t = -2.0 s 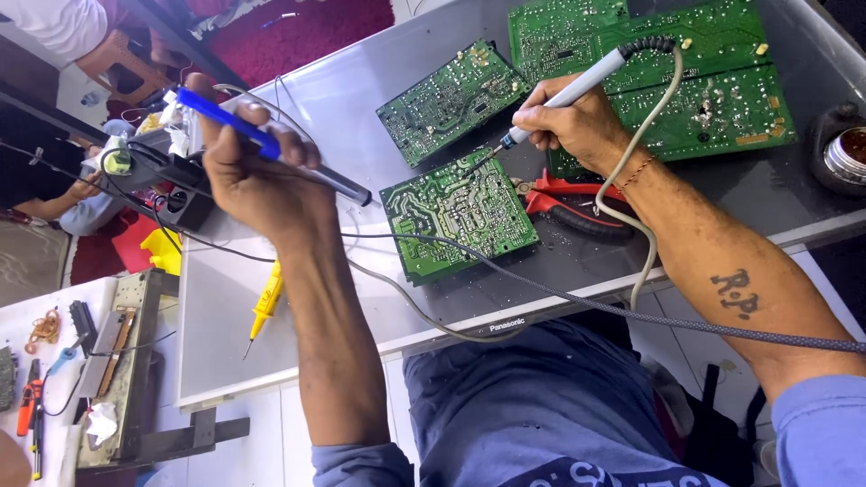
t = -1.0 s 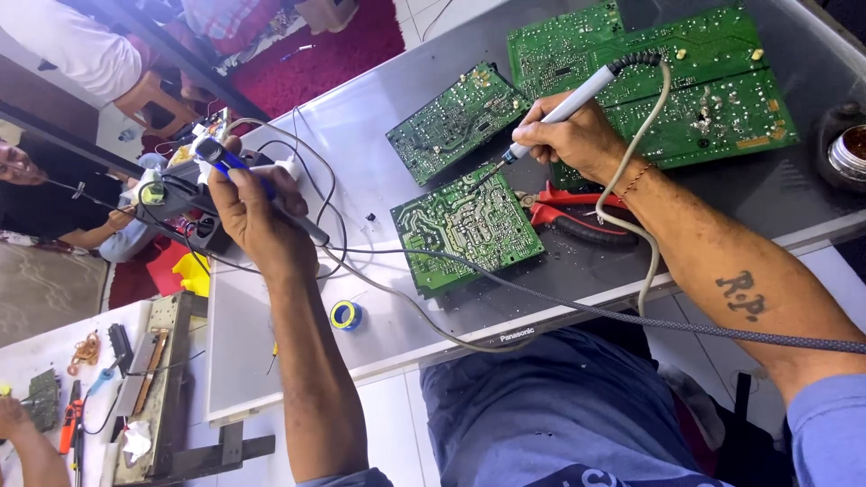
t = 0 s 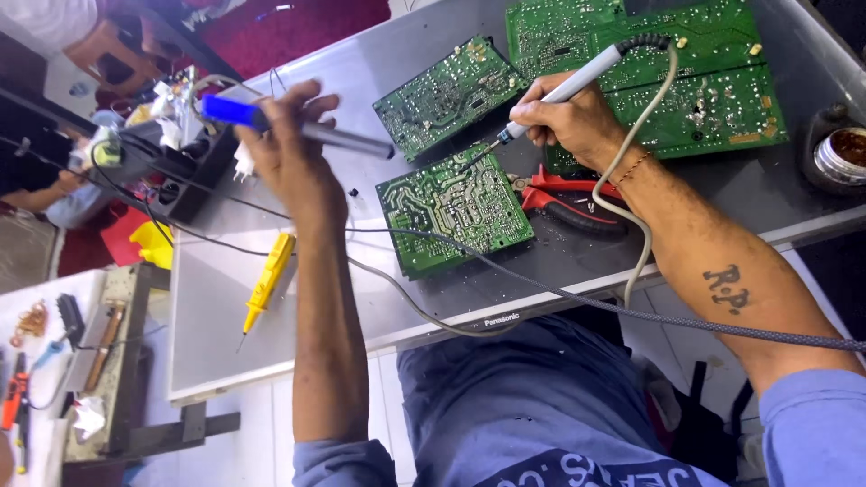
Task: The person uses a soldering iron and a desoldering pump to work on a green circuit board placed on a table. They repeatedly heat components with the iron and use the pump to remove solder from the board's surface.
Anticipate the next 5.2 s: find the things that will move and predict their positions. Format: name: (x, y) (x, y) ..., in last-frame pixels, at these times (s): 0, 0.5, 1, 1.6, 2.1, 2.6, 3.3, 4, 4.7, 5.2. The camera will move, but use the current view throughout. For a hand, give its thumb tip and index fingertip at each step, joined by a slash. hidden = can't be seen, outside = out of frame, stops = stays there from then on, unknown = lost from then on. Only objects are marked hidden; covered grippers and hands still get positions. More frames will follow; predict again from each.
blue and silver desoldering pump: (298, 129) (367, 143) stops
left hand: (268, 103)/(270, 101) (365, 125)/(353, 122) (369, 128)/(357, 128) (367, 129)/(354, 129) (369, 131)/(356, 129) (371, 131)/(356, 128) (370, 130)/(356, 129) (371, 132)/(359, 131) (375, 131)/(363, 130) (378, 132)/(366, 129)

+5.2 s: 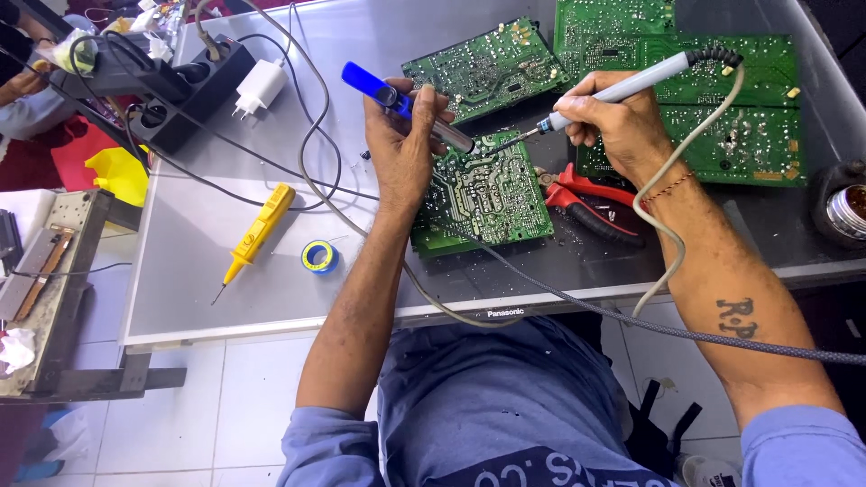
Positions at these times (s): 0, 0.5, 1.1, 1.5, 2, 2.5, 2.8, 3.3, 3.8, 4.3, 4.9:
left hand: (426, 92)/(411, 87) (426, 91)/(413, 87) (428, 92)/(414, 86) (428, 91)/(414, 87) (420, 92)/(410, 86) (406, 89)/(398, 85) (404, 91)/(398, 84) (407, 92)/(397, 87) stops

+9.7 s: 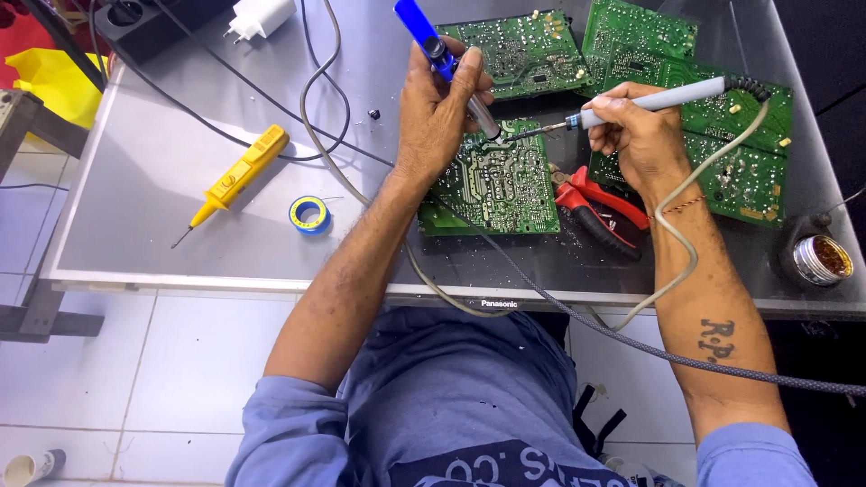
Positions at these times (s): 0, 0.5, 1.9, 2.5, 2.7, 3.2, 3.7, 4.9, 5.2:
blue and silver desoldering pump: (448, 70) (447, 69) (434, 67) (434, 66) (433, 66) (436, 66) (442, 67) (426, 63) (435, 66)
left hand: (473, 56)/(462, 54) (472, 56)/(462, 54) (453, 45)/(450, 45) (452, 45)/(449, 46) (452, 45)/(447, 45) (457, 49)/(451, 47) (463, 51)/(454, 51) (439, 44)/(436, 38) (452, 49)/(446, 43)

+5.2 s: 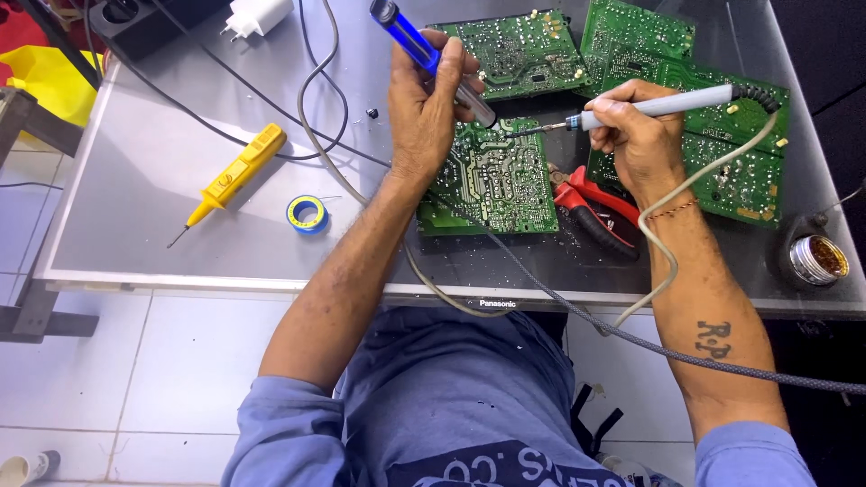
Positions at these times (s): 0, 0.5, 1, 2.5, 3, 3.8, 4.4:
blue and silver desoldering pump: (436, 65) (448, 71) (450, 71) hidden outside (460, 59) (460, 61)
left hand: (452, 48)/(447, 42) (467, 54)/(460, 51) (469, 55)/(463, 53) unknown

